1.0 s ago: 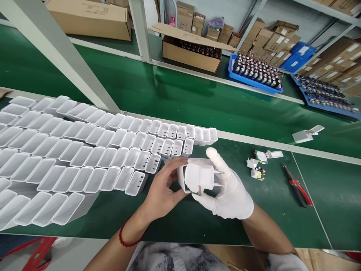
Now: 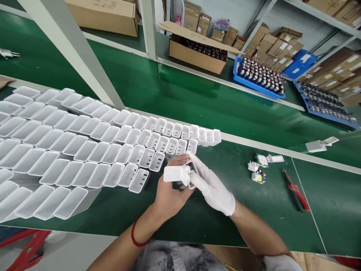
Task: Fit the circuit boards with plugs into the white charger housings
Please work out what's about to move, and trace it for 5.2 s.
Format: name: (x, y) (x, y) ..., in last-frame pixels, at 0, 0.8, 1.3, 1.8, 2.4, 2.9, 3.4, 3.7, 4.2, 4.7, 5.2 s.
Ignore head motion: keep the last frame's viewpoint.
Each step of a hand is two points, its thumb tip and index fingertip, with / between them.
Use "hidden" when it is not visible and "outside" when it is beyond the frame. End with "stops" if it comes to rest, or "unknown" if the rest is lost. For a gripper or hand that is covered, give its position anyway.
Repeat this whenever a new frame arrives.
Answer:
white charger housing: (190, 178) (198, 180) (202, 182) (195, 180) (198, 181) (217, 175) (221, 166) (229, 121) (267, 126) stops
circuit board with plug: (182, 175) (194, 177) (205, 175) (190, 172) (199, 175) (233, 159) (233, 149) (238, 112) (267, 118) stops
left hand: (196, 183)/(187, 163) (196, 180)/(191, 160) (199, 181)/(195, 160) (196, 181)/(189, 161) (197, 181)/(194, 161) (209, 193)/(204, 162) (200, 194)/(203, 179) (192, 214)/(199, 196) (181, 197)/(185, 183) (185, 187)/(193, 181) (206, 174)/(210, 163)
right hand: (191, 174)/(186, 150) (197, 175)/(189, 153) (201, 171)/(187, 154) (197, 179)/(186, 157) (200, 172)/(191, 155) (222, 165)/(211, 153) (232, 156)/(219, 146) (234, 118)/(243, 109) (234, 120)/(246, 111) (261, 169)/(262, 158) (246, 166)/(244, 163)

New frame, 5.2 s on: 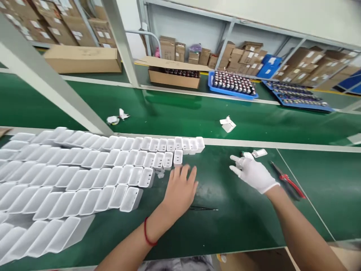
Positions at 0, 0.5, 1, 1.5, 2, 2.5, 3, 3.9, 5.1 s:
white charger housing: (178, 157) (184, 161) (192, 196) (204, 201) (198, 202) (189, 191) (173, 184) (170, 182) (177, 184)
circuit board with plug: (117, 118) (117, 118) (117, 118) (130, 120) (133, 123) (183, 158) (181, 171) (185, 170) (185, 175)
left hand: (193, 181)/(195, 170) (182, 168)/(184, 168) (195, 208)/(194, 199) (203, 212)/(199, 208) (196, 219)/(201, 192) (189, 203)/(186, 177) (178, 192)/(171, 172) (178, 190)/(175, 163) (182, 188)/(183, 168)
right hand: (233, 166)/(232, 163) (222, 166)/(220, 161) (173, 135)/(171, 120) (147, 128)/(142, 118) (162, 135)/(163, 120) (214, 173)/(198, 145) (192, 189)/(190, 161) (189, 191)/(187, 160) (186, 188)/(187, 175)

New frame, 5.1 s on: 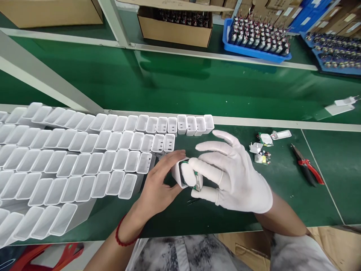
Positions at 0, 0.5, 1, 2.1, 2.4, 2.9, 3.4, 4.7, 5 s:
white charger housing: (180, 174) (180, 173) (181, 172) (189, 190) (189, 191) (185, 189) stops
circuit board with plug: (190, 175) (188, 174) (188, 172) (187, 179) (183, 184) (181, 181) stops
black tweezers: (193, 200) (193, 200) (193, 200) (193, 200) (193, 200) (223, 186) (192, 177) (194, 178) (192, 182)
left hand: (186, 178)/(187, 157) (187, 179)/(188, 157) (185, 177)/(187, 156) (183, 190)/(188, 172) (182, 191)/(183, 179) (180, 186)/(181, 167) (180, 186)/(183, 168) (179, 185)/(186, 176) (179, 185)/(186, 176)
right hand: (191, 184)/(193, 169) (188, 182)/(189, 167) (190, 180)/(190, 166) (186, 192)/(180, 183) (203, 197)/(201, 177) (223, 188)/(215, 173) (213, 150)/(202, 166) (211, 165)/(202, 175) (218, 164)/(204, 177)

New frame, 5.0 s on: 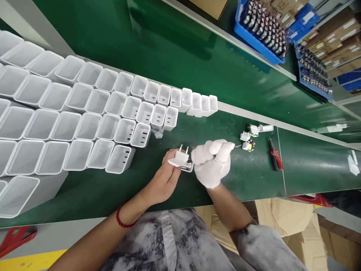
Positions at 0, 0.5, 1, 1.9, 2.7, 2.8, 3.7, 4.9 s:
white charger housing: (186, 166) (184, 180) (181, 186) (166, 192) (208, 187) (204, 183) (231, 81) (298, 97)
circuit board with plug: (180, 160) (179, 167) (175, 175) (169, 173) (196, 151) (191, 149) (244, 60) (314, 85)
white charger housing: (213, 105) (213, 105) (213, 105) (213, 105) (213, 105) (213, 105) (213, 105) (219, 120)
black tweezers: (214, 154) (219, 159) (229, 167) hidden (220, 172) (219, 172) hidden (259, 150)
left hand: (179, 162)/(187, 154) (180, 161)/(187, 154) (181, 161)/(185, 149) (178, 167)/(185, 157) (185, 159)/(194, 149) (186, 160)/(195, 149) (171, 175)/(179, 162) (220, 132)/(224, 134)
right hand: (235, 141)/(213, 154) (244, 144)/(219, 158) (254, 149)/(226, 162) (185, 174)/(177, 162) (218, 144)/(208, 154) (215, 144)/(207, 154) (227, 77)/(233, 73) (245, 153)/(247, 140)

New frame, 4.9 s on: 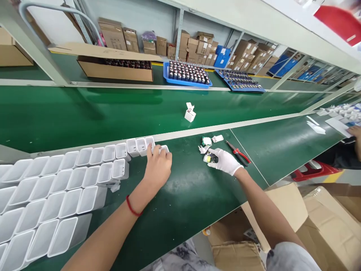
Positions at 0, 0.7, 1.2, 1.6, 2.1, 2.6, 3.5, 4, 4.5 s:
white charger housing: (164, 151) (161, 181) (124, 202) (120, 201) (114, 206) (116, 207) (121, 206) stops
circuit board with plug: (210, 157) (191, 168) (141, 185) (142, 182) (121, 201) (117, 204) (124, 198) (130, 192) (130, 192)
black tweezers: (214, 157) (197, 168) (151, 174) (150, 172) (137, 189) (131, 194) (135, 203) (141, 193) (139, 197)
left hand: (165, 161)/(173, 161) (162, 189)/(159, 173) (137, 207)/(126, 188) (131, 209)/(127, 181) (134, 208)/(117, 188) (134, 210)/(121, 190) (135, 207)/(122, 187) (134, 210)/(130, 183) (125, 199)/(135, 186)
right hand: (209, 165)/(207, 152) (195, 168)/(182, 159) (140, 200)/(140, 166) (135, 198)/(143, 157) (115, 230)/(130, 163) (117, 231)/(120, 170) (124, 234)/(127, 174) (125, 204)/(130, 197) (120, 210)/(131, 205)

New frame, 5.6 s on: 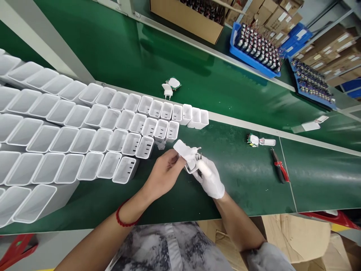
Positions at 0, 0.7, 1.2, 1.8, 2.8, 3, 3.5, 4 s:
white charger housing: (191, 165) (185, 175) (188, 176) (187, 176) (190, 174) (195, 172) (221, 158) (221, 144)
circuit board with plug: (187, 154) (184, 166) (185, 167) (184, 167) (185, 165) (191, 159) (218, 135) (221, 124)
black tweezers: (199, 170) (222, 173) (215, 204) (216, 206) hidden hidden (232, 176) (234, 158)
left hand: (187, 155)/(190, 152) (183, 167)/(186, 149) (186, 172)/(188, 158) (186, 171)/(188, 158) (187, 170)/(188, 160) (196, 164)/(194, 155) (209, 157)/(210, 150) (205, 157)/(205, 150)
right hand: (196, 160)/(186, 151) (237, 165)/(213, 162) (203, 198)/(197, 180) (205, 200)/(200, 182) (230, 191)/(215, 175) (191, 180)/(193, 160) (233, 150)/(221, 157) (232, 136)/(223, 144)

